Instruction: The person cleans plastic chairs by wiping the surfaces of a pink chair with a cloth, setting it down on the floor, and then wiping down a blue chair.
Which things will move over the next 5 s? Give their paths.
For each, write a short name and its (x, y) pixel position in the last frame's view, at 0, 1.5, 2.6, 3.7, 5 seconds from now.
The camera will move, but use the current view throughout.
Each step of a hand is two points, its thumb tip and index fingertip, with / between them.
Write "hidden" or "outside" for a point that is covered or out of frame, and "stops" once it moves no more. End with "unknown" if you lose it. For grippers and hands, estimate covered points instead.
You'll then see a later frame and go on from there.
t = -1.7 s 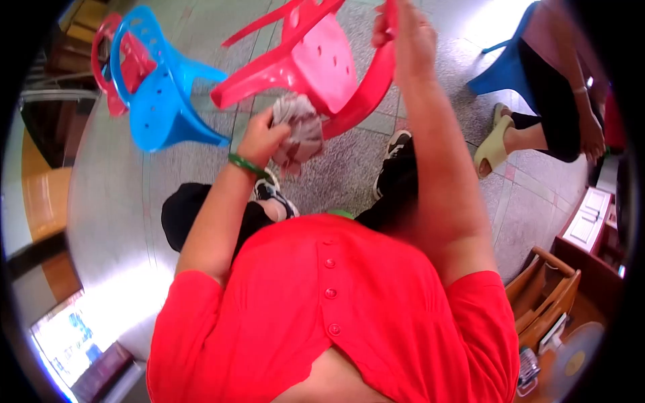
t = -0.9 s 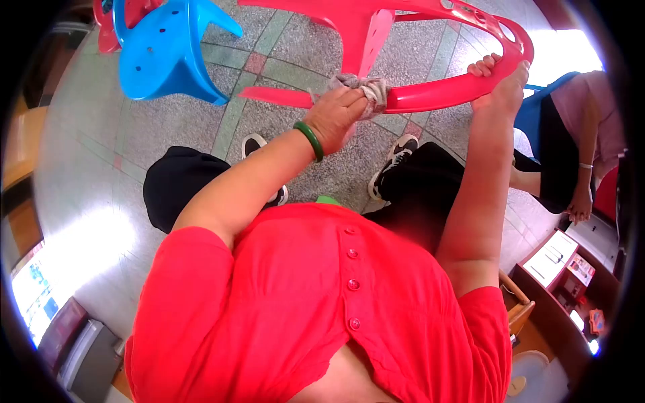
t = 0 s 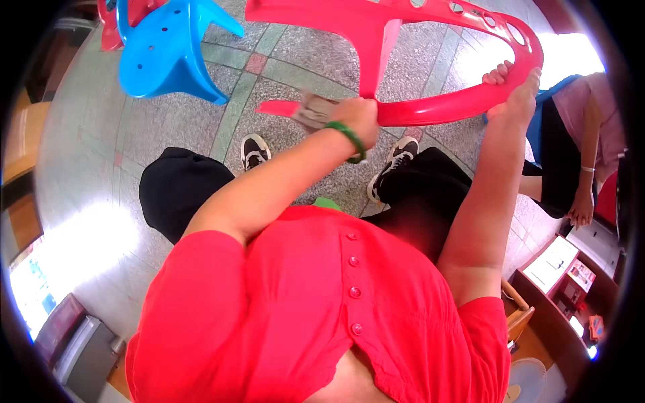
pink plastic chair: (383, 48) (419, 76) (408, 65) (401, 50) (445, 109)
grey-brown cleaning cloth: (317, 111) (354, 59) (335, 0) (317, 74) outside
left hand: (362, 126)/(365, 120) (320, 10)/outside outside (306, 46)/(316, 13) unknown
right hand: (535, 70)/(506, 64) (529, 73)/(505, 77) (524, 61)/(495, 70) (510, 71)/(481, 83) (487, 96)/(465, 90)

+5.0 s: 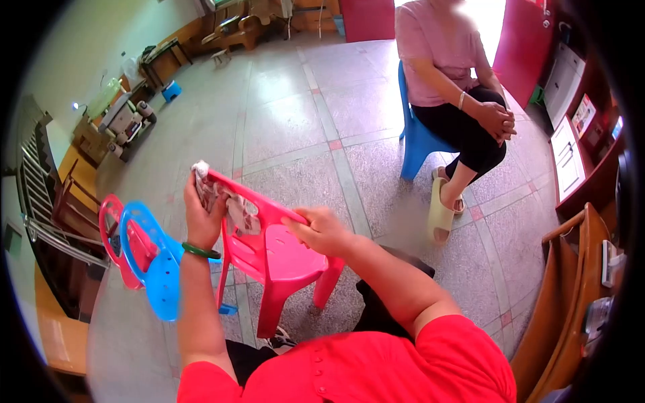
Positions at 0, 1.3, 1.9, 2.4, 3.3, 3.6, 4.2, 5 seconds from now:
pink plastic chair: (280, 247) (255, 253) (262, 237) (264, 244) (263, 244) (269, 251) (279, 241) (259, 248)
grey-brown cleaning cloth: (224, 199) (232, 216) (229, 247) (228, 253) (226, 256) (225, 262) (221, 291) (221, 251)
left hand: (224, 194)/(194, 171) (212, 202)/(200, 185) (223, 244)/(219, 234) (236, 267)/(222, 236) (236, 255)/(228, 244) (235, 265)/(226, 253) (232, 300)/(218, 290) (226, 257)/(224, 244)
right hand: (286, 222)/(289, 225) (282, 206)/(288, 220) (288, 208)/(293, 212) (282, 209)/(288, 222) (282, 216)/(289, 227) (280, 219)/(286, 227) (302, 204)/(304, 217) (290, 223)/(292, 234)

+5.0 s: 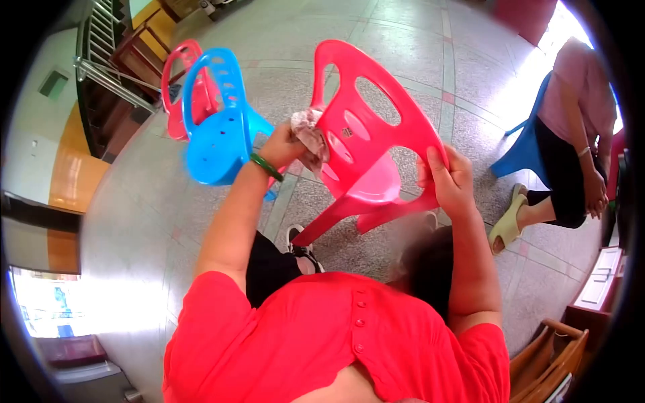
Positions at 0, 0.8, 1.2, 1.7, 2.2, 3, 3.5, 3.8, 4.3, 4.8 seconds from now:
pink plastic chair: (365, 153) (379, 169) (376, 180) (358, 128) (367, 140) (360, 151) (337, 143) (343, 157) (341, 164) (340, 172)
grey-brown cleaning cloth: (310, 136) (371, 161) (378, 188) (373, 161) (389, 138) (372, 122) (324, 101) (329, 119) (340, 164) (315, 173)
left hand: (313, 145)/(316, 130) (373, 170)/(386, 150) (373, 192)/(388, 177) (369, 168)/(379, 152) (400, 164)/(406, 145) (362, 128)/(375, 112) (317, 96)/(316, 84) (333, 127)/(325, 111) (331, 178)/(340, 157) (300, 184)/(303, 162)
right hand: (425, 148)/(417, 160) (479, 139)/(483, 128) (447, 142)/(447, 149) (449, 136)/(441, 140) (463, 127)/(445, 148) (439, 152)/(435, 159) (435, 149)/(430, 157) (435, 150)/(432, 159) (439, 153)/(435, 165) (438, 150)/(430, 164)

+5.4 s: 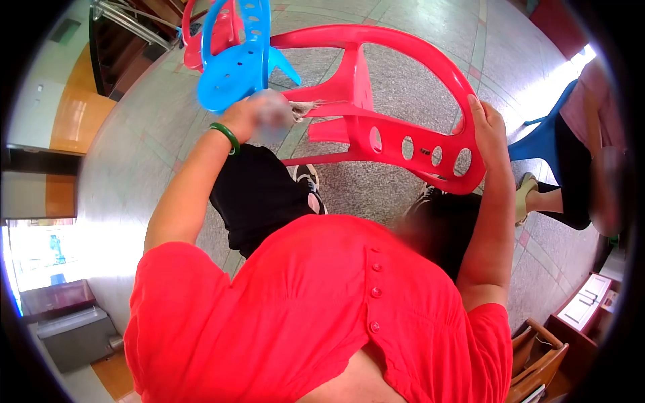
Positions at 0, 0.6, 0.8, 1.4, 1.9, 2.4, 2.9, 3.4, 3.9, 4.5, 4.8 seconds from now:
pink plastic chair: (363, 101) (419, 91) (423, 87) (424, 90) (407, 78) (412, 77) (416, 77) (406, 78) (403, 61) (411, 52) (400, 57)
grey-brown cleaning cloth: (277, 113) (233, 57) (294, 78) (338, 93) (413, 112) (305, 72) (363, 87) (312, 90) (451, 122) (396, 72) (466, 74)
left hand: (265, 124)/(274, 100) (220, 54)/(218, 42) (291, 76)/(291, 60) (330, 89)/(331, 89) (413, 106)/(424, 106) (298, 65)/(304, 58) (404, 104)/(400, 95) (321, 101)/(318, 87) (453, 131)/(460, 109) (395, 70)/(403, 61) (457, 87)/(470, 62)
right hand: (471, 97)/(462, 108) (526, 114)/(515, 123) (527, 114)/(516, 123) (527, 119)/(516, 124) (505, 113)/(497, 121) (512, 105)/(503, 113) (511, 112)/(503, 119) (497, 108)/(491, 115) (479, 93)/(474, 103) (487, 93)/(480, 105) (481, 99)/(476, 103)

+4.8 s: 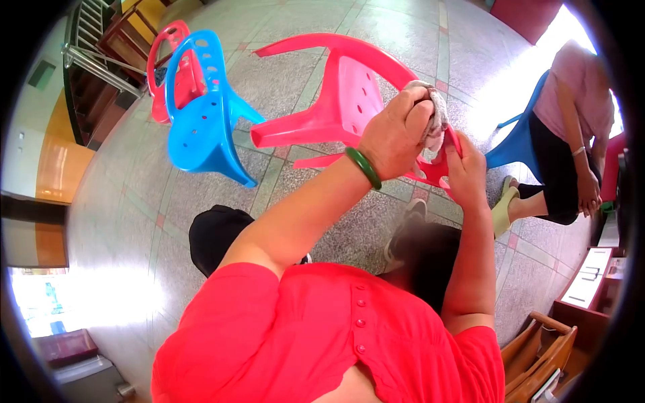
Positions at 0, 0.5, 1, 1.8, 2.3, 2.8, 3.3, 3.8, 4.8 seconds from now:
pink plastic chair: (358, 106) (375, 118) (362, 126) (377, 130) (372, 125) (367, 129) (384, 128) (383, 138) (389, 131)
grey-brown cleaning cloth: (429, 119) (362, 78) (349, 92) (370, 121) (401, 106) (408, 113) (330, 130) (419, 87) (271, 122)
left hand: (421, 133)/(433, 105) (357, 69)/(359, 44) (328, 75)/(330, 65) (358, 87)/(373, 94) (385, 71)/(400, 76) (390, 77)/(401, 80) (318, 103)/(323, 96) (420, 80)/(423, 51) (270, 121)/(260, 112)
right hand: (449, 138)/(444, 141) (461, 146)/(455, 151) (463, 141)/(459, 151) (441, 154)/(439, 154) (470, 139)/(479, 131) (448, 119)/(432, 121) (475, 92)/(458, 85) (470, 92)/(451, 84) (483, 94)/(462, 81)

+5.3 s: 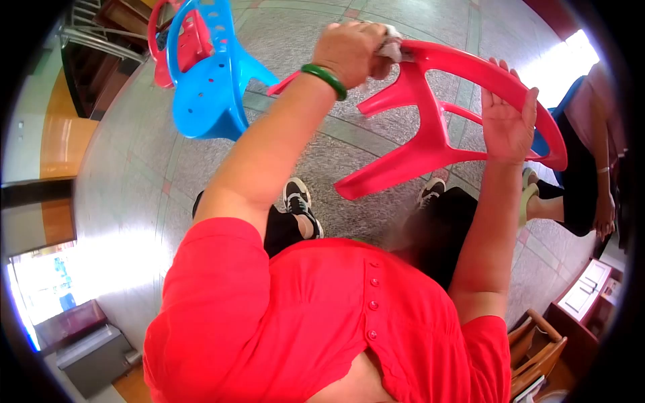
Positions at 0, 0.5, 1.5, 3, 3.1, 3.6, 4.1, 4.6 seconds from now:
pink plastic chair: (431, 116) (437, 122) (445, 135) (454, 145) (453, 145) (451, 149) (461, 151) (455, 158)
grey-brown cleaning cloth: (388, 45) (285, 87) (412, 66) (230, 76) (254, 77) (359, 119) (373, 146) (400, 189)
left hand: (379, 51)/(376, 36) (281, 86)/(277, 71) (411, 82)/(415, 59) (246, 85)/(246, 75) (260, 91)/(260, 82) (361, 114)/(371, 80) (363, 164)/(390, 144) (407, 175)/(402, 126)
right hand: (537, 89)/(508, 66) (540, 91)/(513, 69) (532, 99)/(513, 79) (545, 100)/(540, 92) (549, 99)/(545, 91) (543, 94)/(532, 84) (548, 102)/(539, 91) (528, 94)/(516, 77)

